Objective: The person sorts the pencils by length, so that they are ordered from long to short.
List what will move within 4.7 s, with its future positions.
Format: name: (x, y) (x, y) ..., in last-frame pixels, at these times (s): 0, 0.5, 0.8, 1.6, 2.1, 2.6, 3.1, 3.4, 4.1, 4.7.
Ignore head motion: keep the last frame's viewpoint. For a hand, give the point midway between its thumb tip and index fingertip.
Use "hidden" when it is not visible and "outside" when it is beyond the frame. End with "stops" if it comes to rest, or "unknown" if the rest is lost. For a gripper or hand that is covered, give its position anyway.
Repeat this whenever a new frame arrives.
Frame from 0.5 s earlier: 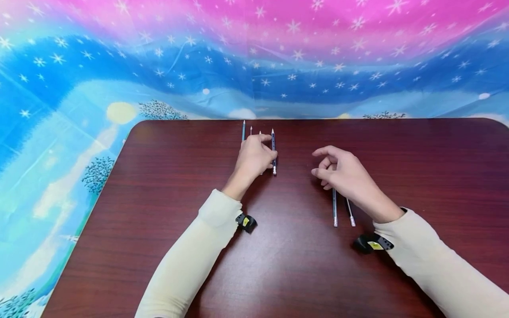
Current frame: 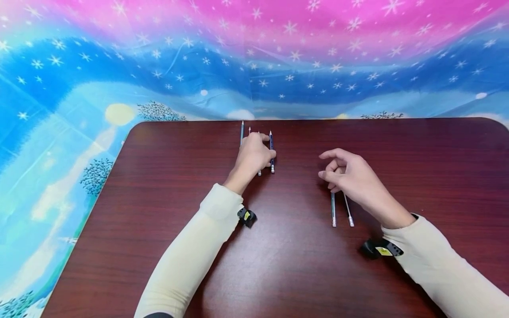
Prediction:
left hand: (275, 145) (275, 146) (274, 146) (274, 146) (273, 145) (273, 146) (272, 145) (274, 147) (309, 178) (338, 195)
right hand: (321, 166) (323, 168) (325, 168) (330, 168) (331, 168) (332, 168) (335, 167) (338, 167) (351, 178) (348, 187)

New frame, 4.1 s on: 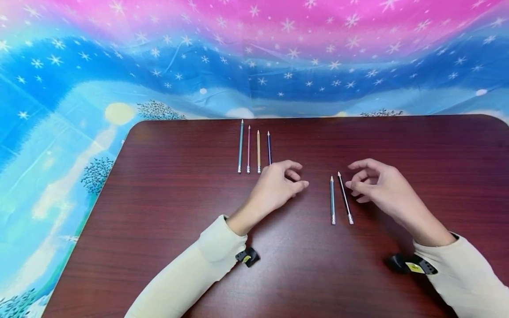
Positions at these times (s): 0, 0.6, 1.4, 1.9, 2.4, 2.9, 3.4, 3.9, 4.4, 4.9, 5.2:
black pencil: (345, 198) (345, 198) (345, 198) (347, 197) (348, 195) (341, 190) (331, 183) (315, 174) (299, 162) (286, 153) (283, 151)
short teal pencil: (332, 200) (332, 200) (329, 199) (329, 197) (319, 195) (290, 186) (266, 182) (258, 178) stops
left hand: (308, 176) (338, 193) (338, 192) (334, 192) (324, 190) (294, 181) (269, 178) (261, 174) (260, 173) stops
right hand: (351, 176) (347, 184) (343, 189) (346, 187) (347, 186) (339, 182) (330, 177) (315, 166) (300, 153) (287, 144) (284, 143)

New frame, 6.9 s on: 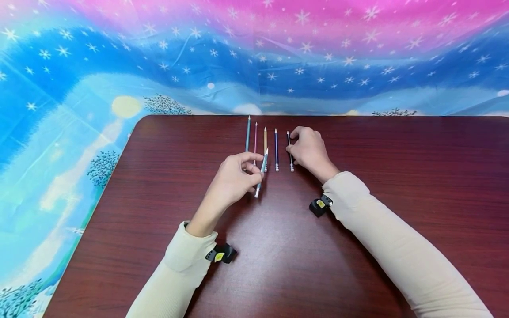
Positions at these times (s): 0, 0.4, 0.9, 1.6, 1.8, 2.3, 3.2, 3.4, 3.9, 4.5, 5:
short teal pencil: (262, 173) (263, 173) (262, 173) (262, 173) (264, 174) (267, 164) (297, 151) (301, 150) (305, 148) stops
left hand: (265, 168) (265, 168) (265, 167) (264, 168) (266, 168) (270, 159) (300, 141) (304, 140) (308, 139) (311, 142) (309, 149)
right hand: (292, 142) (292, 142) (292, 142) (292, 143) (293, 144) (298, 145) (325, 149) (331, 149) (335, 150) stops

